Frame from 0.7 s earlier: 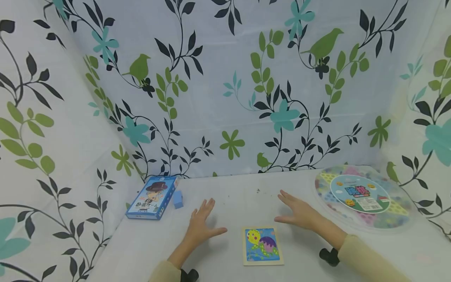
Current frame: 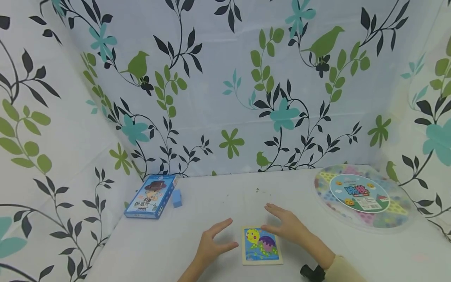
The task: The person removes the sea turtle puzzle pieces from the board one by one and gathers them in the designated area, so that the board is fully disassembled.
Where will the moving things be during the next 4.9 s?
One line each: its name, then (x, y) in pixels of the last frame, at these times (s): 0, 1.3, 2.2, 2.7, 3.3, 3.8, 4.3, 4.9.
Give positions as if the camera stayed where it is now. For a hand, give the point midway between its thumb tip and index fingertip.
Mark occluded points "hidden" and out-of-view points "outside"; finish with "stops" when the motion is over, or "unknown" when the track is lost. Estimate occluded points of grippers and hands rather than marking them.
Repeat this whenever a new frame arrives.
left hand: (231, 230) (246, 248) (247, 251) stops
right hand: (260, 216) (246, 232) (244, 233) stops

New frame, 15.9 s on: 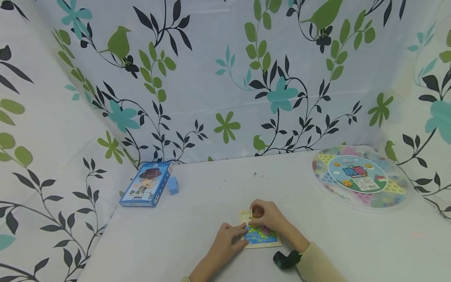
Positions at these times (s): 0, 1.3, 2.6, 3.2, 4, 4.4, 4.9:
blue corner puzzle piece with yellow turtle face: (252, 215) (245, 216) (266, 205) (283, 200) (288, 201) stops
right hand: (246, 217) (236, 216) (260, 206) (276, 201) (282, 201) stops

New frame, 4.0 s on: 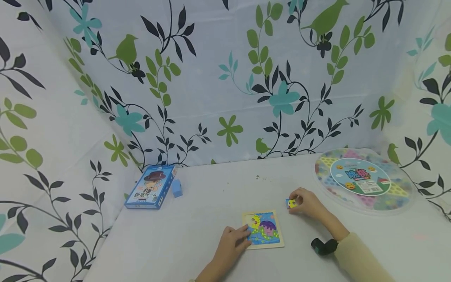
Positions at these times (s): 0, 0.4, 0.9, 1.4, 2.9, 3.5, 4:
left hand: (248, 236) (249, 238) (250, 238) (250, 238) (250, 239) (251, 237) (257, 235)
right hand: (285, 204) (286, 203) (286, 203) (286, 196) (253, 213) (251, 215) (251, 217)

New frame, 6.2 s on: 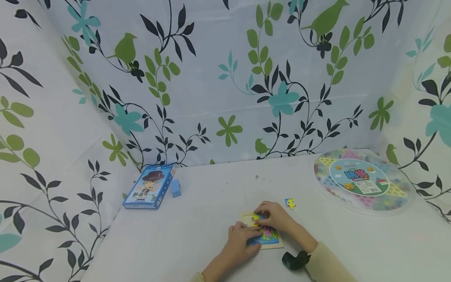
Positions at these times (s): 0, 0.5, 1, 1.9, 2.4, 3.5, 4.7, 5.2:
blue edge puzzle piece with yellow patch: (259, 217) (259, 217) (259, 218) (258, 217) (260, 215) (297, 198) (303, 201) (301, 199)
right hand: (250, 217) (250, 218) (252, 218) (252, 217) (254, 215) (292, 197) (298, 200) (287, 196)

